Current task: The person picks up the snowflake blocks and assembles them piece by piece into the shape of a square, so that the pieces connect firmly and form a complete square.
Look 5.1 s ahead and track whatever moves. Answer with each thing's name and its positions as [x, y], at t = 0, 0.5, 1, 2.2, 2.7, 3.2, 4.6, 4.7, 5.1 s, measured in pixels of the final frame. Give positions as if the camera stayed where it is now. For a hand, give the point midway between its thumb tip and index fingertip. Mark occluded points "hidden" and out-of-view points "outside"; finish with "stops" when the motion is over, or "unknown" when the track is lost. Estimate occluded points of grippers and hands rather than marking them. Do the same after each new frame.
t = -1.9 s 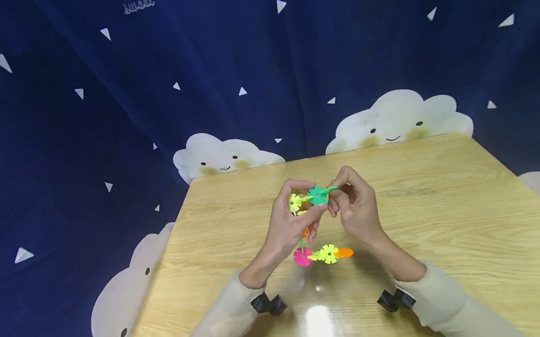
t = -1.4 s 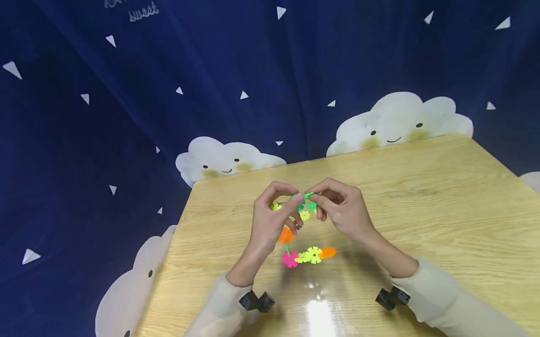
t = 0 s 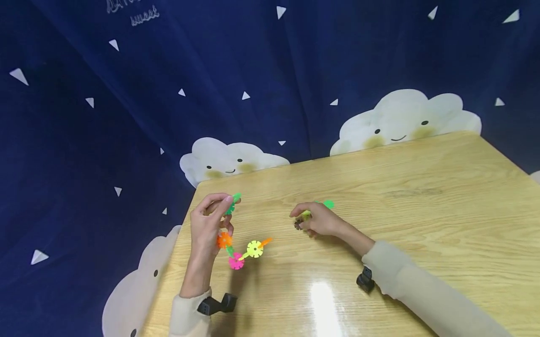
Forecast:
multicolored snowflake block chain: [224, 241] [221, 240] [241, 233] [296, 234] [299, 235] [299, 237] [288, 224] [289, 224] [300, 233]
brown snowflake block: [299, 224] [306, 229] [326, 226] [336, 187] [339, 191] [334, 195] [294, 168] [294, 170] [289, 183]
green snowflake block: [236, 198] [232, 196] [252, 191] [324, 195] [326, 196] [326, 199] [289, 177] [289, 179] [286, 193]
left hand: [234, 198] [231, 196] [249, 192] [319, 196] [322, 197] [322, 199] [286, 181] [286, 183] [282, 185]
right hand: [299, 221] [304, 232] [328, 224] [343, 183] [346, 188] [341, 192] [317, 222] [318, 221] [323, 218]

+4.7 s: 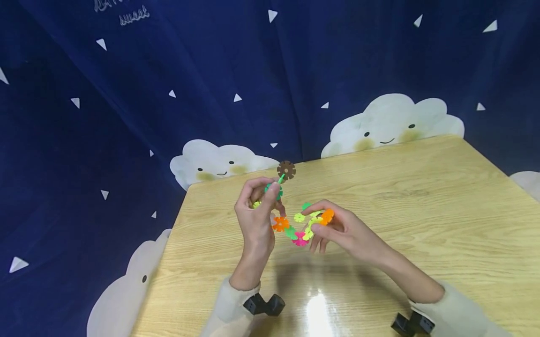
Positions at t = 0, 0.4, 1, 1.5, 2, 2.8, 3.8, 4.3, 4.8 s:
multicolored snowflake block chain: [281, 225] [292, 234] [296, 240] [292, 238] [283, 236] [267, 238] [295, 241] [307, 244] [311, 247]
brown snowflake block: [286, 170] [281, 184] [268, 192] [262, 190] [253, 191] [239, 194] [265, 191] [279, 191] [285, 194]
yellow snowflake block: hidden hidden hidden hidden hidden [315, 213] [317, 180] [307, 189] [301, 192]
green snowflake block: [281, 180] [278, 194] hidden hidden hidden [240, 201] [266, 197] [280, 198] hidden
left hand: [278, 184] [274, 187] [273, 189] [266, 186] [256, 188] [241, 195] [268, 191] [283, 190] [288, 191]
right hand: [309, 221] [315, 219] [321, 218] [319, 218] [326, 194] [315, 215] [320, 180] [311, 192] [305, 197]

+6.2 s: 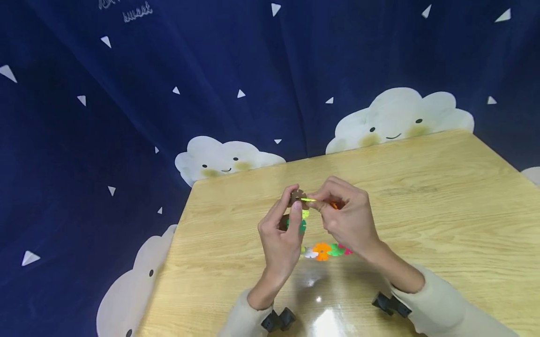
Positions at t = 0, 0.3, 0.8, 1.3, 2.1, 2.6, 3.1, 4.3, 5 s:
multicolored snowflake block chain: [322, 251] [319, 248] [313, 245] [301, 246] [267, 239] [276, 239] [281, 240] [298, 245] [299, 245]
brown snowflake block: [298, 198] [293, 195] [277, 194] [264, 200] [226, 210] [232, 213] [237, 214] [259, 215] [267, 217]
yellow snowflake block: [308, 199] [305, 196] [290, 193] [277, 196] [241, 200] [249, 202] [253, 202] [275, 207] [283, 210]
green snowflake block: [326, 202] [326, 202] [326, 202] [326, 202] [326, 202] [329, 207] [330, 210] [307, 183] [298, 204]
left hand: [301, 194] [295, 192] [281, 188] [276, 195] [240, 200] [247, 202] [252, 203] [274, 205] [282, 208]
right hand: [312, 203] [311, 197] [324, 184] [312, 189] [326, 200] [331, 205] [332, 210] [310, 180] [301, 201]

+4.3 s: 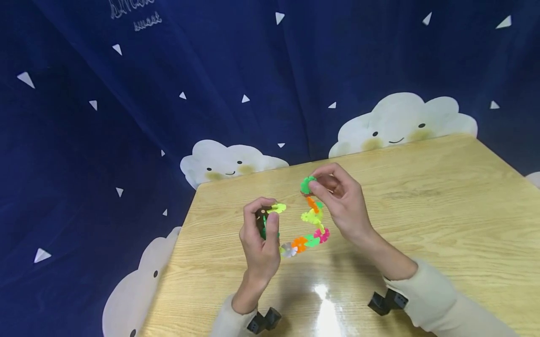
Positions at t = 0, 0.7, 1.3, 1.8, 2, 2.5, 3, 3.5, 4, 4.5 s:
multicolored snowflake block chain: [300, 245] [300, 245] [303, 244] [306, 246] [305, 251] [297, 248] [272, 242] stops
brown snowflake block: [262, 215] [269, 217] [271, 214] [270, 217] [270, 220] [268, 228] [238, 224] [232, 228] [235, 228] [229, 223]
yellow snowflake block: [278, 208] [285, 210] [285, 209] [284, 212] [284, 215] [274, 214] [241, 214] [235, 220] [238, 219] [232, 217]
green snowflake block: [309, 185] [299, 205] [299, 205] [295, 207] [291, 209] [285, 205] [253, 204] [250, 208] [252, 208] [246, 206]
yellow snowflake block: [305, 216] [305, 216] [305, 216] [305, 216] [305, 216] [305, 216] [305, 216] [305, 216] [304, 217] [315, 223]
green snowflake block: [265, 223] [273, 226] [274, 223] [273, 226] [271, 228] [266, 232] [236, 230] hidden hidden hidden
left hand: [276, 206] [284, 209] [284, 207] [283, 208] [285, 208] [287, 206] [256, 201] [248, 204] [250, 205] [245, 202]
right hand: [312, 182] [303, 202] [303, 203] [299, 206] [297, 207] [297, 195] [316, 188] [306, 213] [307, 218] [314, 220]

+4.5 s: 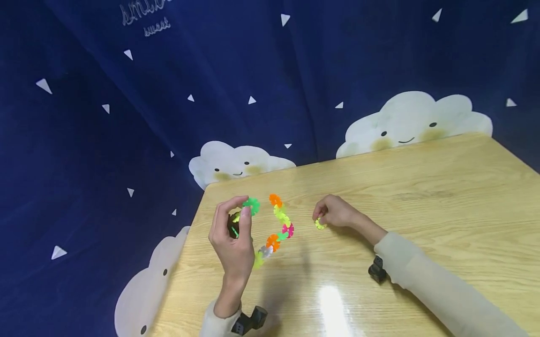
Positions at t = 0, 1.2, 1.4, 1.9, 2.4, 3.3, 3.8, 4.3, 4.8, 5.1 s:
multicolored snowflake block chain: [273, 243] [305, 252] [307, 252] [319, 251] [332, 254] [326, 253] [324, 254] [327, 265] [300, 261] [293, 262]
brown snowflake block: [234, 223] [262, 218] [264, 216] [277, 210] [296, 207] [293, 209] [292, 210] hidden hidden hidden
yellow snowflake block: [237, 217] [268, 216] [269, 215] [282, 208] [302, 206] [299, 207] [299, 208] [291, 220] hidden hidden
green snowflake block: [251, 206] [285, 207] [287, 207] [300, 202] [322, 203] [318, 204] [316, 203] [302, 211] [273, 209] [266, 210]
yellow snowflake block: [320, 224] [299, 199] [298, 199] [312, 196] [334, 199] [325, 202] [323, 200] [306, 202] [290, 203] [283, 205]
green snowflake block: hidden [265, 227] [267, 227] [277, 220] [295, 217] [293, 219] [292, 219] hidden hidden hidden
left hand: [250, 202] [283, 202] [284, 202] [298, 196] [319, 196] [317, 198] [316, 198] [317, 207] [289, 204] [281, 205]
right hand: [320, 221] [306, 194] [306, 196] [320, 195] [334, 200] [345, 206] [340, 197] [317, 209] [335, 181] [332, 196]

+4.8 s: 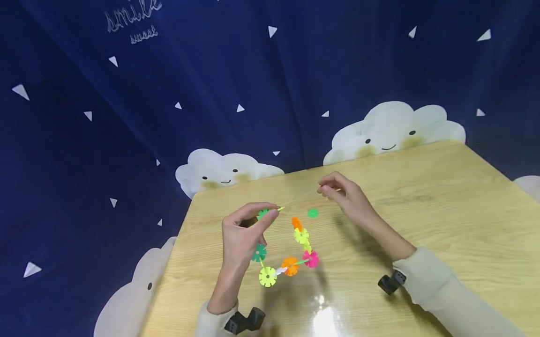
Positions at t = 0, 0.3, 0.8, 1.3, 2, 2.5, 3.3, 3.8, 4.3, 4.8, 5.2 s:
multicolored snowflake block chain: [290, 267] [284, 268] [281, 267] [291, 267] [303, 269] [309, 271] [315, 270] [322, 268] [333, 267] [341, 254] [339, 248]
green snowflake block: [263, 215] [256, 216] [252, 216] [260, 220] [275, 218] [281, 219] [285, 219] [289, 220] [294, 222] [295, 231] [293, 231]
yellow snowflake block: [281, 209] [274, 210] [268, 210] [270, 209] [287, 209] [295, 210] [302, 214] [305, 215] [309, 214] hidden hidden
green snowflake block: [313, 213] [313, 213] [312, 214] [318, 213] [311, 201] [309, 204] [313, 211] [317, 214] [319, 210] [314, 214] [305, 205]
left hand: [279, 210] [271, 211] [265, 211] [268, 210] [284, 212] [292, 212] [301, 214] [304, 214] [309, 216] [310, 209] [299, 203]
right hand: [323, 186] [320, 201] [315, 212] [318, 217] [309, 194] [307, 199] [309, 204] [311, 205] [311, 201] [303, 202] [326, 183]

